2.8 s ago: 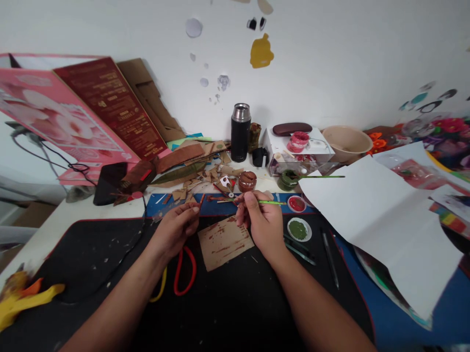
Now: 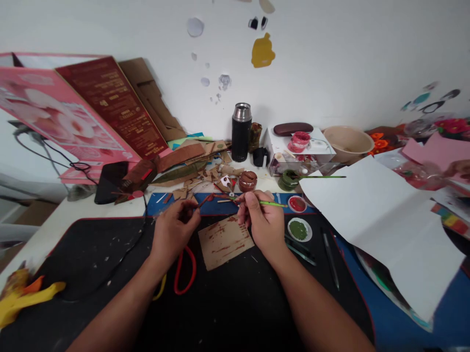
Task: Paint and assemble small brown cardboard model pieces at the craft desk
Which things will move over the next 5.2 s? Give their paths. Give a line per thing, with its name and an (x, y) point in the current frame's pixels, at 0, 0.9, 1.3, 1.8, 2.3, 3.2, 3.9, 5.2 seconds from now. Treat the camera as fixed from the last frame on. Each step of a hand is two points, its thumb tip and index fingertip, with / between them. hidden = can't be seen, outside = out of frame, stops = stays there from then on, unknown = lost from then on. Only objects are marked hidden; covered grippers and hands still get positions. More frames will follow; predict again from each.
green-handled paintbrush: (263, 202) (260, 207) (260, 205) (256, 207) (255, 208) (262, 202) (248, 211) (260, 206)
right hand: (247, 191)/(237, 203) (244, 195)/(233, 206) (244, 195)/(233, 205) (239, 199)/(229, 208) (238, 200)/(228, 209) (246, 192)/(235, 203) (232, 204)/(224, 212) (242, 196)/(232, 205)

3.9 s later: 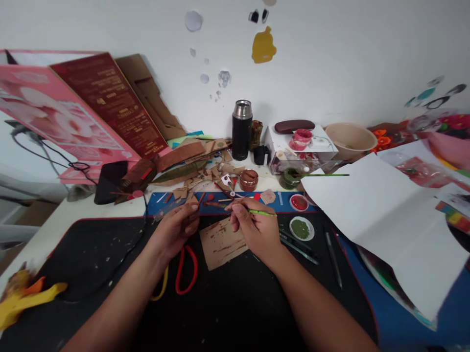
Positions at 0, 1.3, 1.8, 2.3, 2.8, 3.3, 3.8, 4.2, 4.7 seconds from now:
green-handled paintbrush: (250, 211) (262, 206) (259, 206) (265, 203) (261, 204) (258, 205) stops
small thin brown cardboard piece: (201, 199) (204, 201) (205, 201) (213, 213) (220, 229) (222, 232) hidden hidden hidden
left hand: (201, 205)/(192, 214) (203, 206)/(201, 210) (204, 207)/(202, 208) (210, 218)/(207, 217) (212, 238)/(212, 236) (219, 240)/(220, 234) (219, 240)/(228, 226) (221, 236)/(218, 221) (216, 231)/(221, 229)
right hand: (233, 203)/(226, 212) (244, 196)/(234, 205) (243, 197)/(232, 207) (249, 192)/(238, 202) (246, 195)/(233, 203) (242, 197)/(231, 206) stops

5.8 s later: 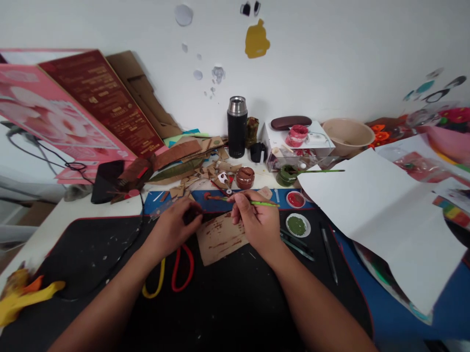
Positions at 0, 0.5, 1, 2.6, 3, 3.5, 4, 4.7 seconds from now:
green-handled paintbrush: (253, 202) (253, 204) (250, 204) (239, 220) (236, 221) (238, 222) (262, 199) (287, 164)
left hand: (201, 214)/(201, 212) (195, 208)/(197, 204) (195, 208)/(196, 205) (205, 141)/(203, 143) (206, 143)/(203, 142) (207, 131)/(200, 135) (176, 165)/(166, 173) (154, 185)/(164, 183)
right hand: (236, 194)/(228, 204) (235, 196)/(226, 206) (233, 196)/(225, 207) (216, 214)/(216, 221) (214, 215)/(216, 221) (215, 215)/(215, 221) (243, 190)/(232, 204) (270, 152)/(262, 168)

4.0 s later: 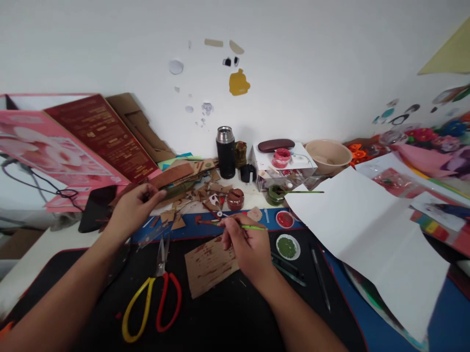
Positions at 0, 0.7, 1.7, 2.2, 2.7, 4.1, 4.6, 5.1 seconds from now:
green-handled paintbrush: (245, 227) (268, 189) (264, 188) (254, 195) (254, 190) hidden hidden hidden
paint-stained cardboard square: (211, 265) (211, 265) (211, 265) (211, 265) (211, 265) (204, 269) (205, 272) (198, 247)
left hand: (166, 192)/(157, 200) (144, 213)/(154, 209) (150, 214)/(158, 210) (149, 215)/(157, 211) (148, 217)/(155, 212) (200, 265)/(200, 244) (193, 273)/(201, 258) (190, 252)/(182, 258)
right hand: (227, 218)/(218, 231) (250, 180)/(247, 193) (246, 181)/(250, 188) (234, 208)/(241, 204) (236, 203)/(244, 203) (219, 243)/(217, 245) (218, 246)/(215, 247) (222, 243)/(220, 247)

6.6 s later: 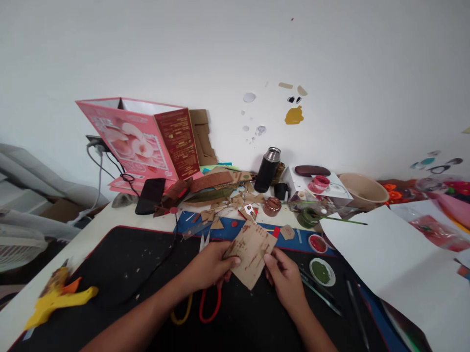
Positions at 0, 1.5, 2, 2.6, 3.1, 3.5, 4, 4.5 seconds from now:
paint-stained cardboard square: (250, 252) (247, 246) (245, 245) (249, 246) (248, 249) (243, 252) (244, 276) (248, 283)
left hand: (244, 259)/(233, 263) (233, 246)/(225, 251) (232, 249)/(222, 249) (226, 242)/(219, 242) (227, 239)/(231, 236) (226, 243)/(228, 246) (223, 255)/(232, 259) (230, 248)/(239, 246)
right hand: (265, 252)/(260, 260) (261, 253)/(268, 271) (259, 255)/(268, 273) (260, 254)/(267, 272) (257, 257)/(270, 278) (257, 257)/(261, 274) (267, 251)/(262, 265) (266, 253)/(262, 266)

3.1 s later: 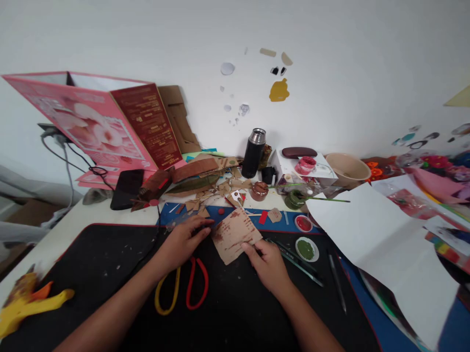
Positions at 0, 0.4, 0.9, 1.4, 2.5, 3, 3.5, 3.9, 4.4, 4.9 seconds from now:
paint-stained cardboard square: (235, 236) (231, 238) (232, 261) (237, 267) stops
long brown-painted cardboard strip: (195, 169) (195, 169) (195, 169) (195, 169) (197, 166) (196, 165) (193, 169) (176, 203) (158, 225) (160, 230)
left hand: (211, 228)/(216, 224) (211, 232)/(213, 234) (209, 244)/(219, 246) (216, 236)/(226, 233) (197, 179)/(194, 152) (195, 175)/(195, 153) (191, 181)/(188, 155) (175, 215)/(176, 183) (158, 234)/(161, 205) (162, 237)/(164, 207)
right hand: (243, 243)/(257, 261) (243, 243)/(247, 258) (253, 236)/(249, 249) (252, 238)/(248, 251) (252, 241)/(247, 250) (250, 243)/(246, 253) (249, 245)/(246, 255) (245, 247)/(243, 256) (242, 248)/(243, 258) (241, 249)/(241, 260)

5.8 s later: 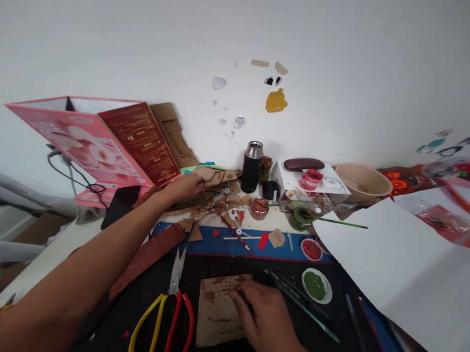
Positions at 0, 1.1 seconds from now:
left hand: (207, 189)/(204, 185) (195, 196)/(191, 186)

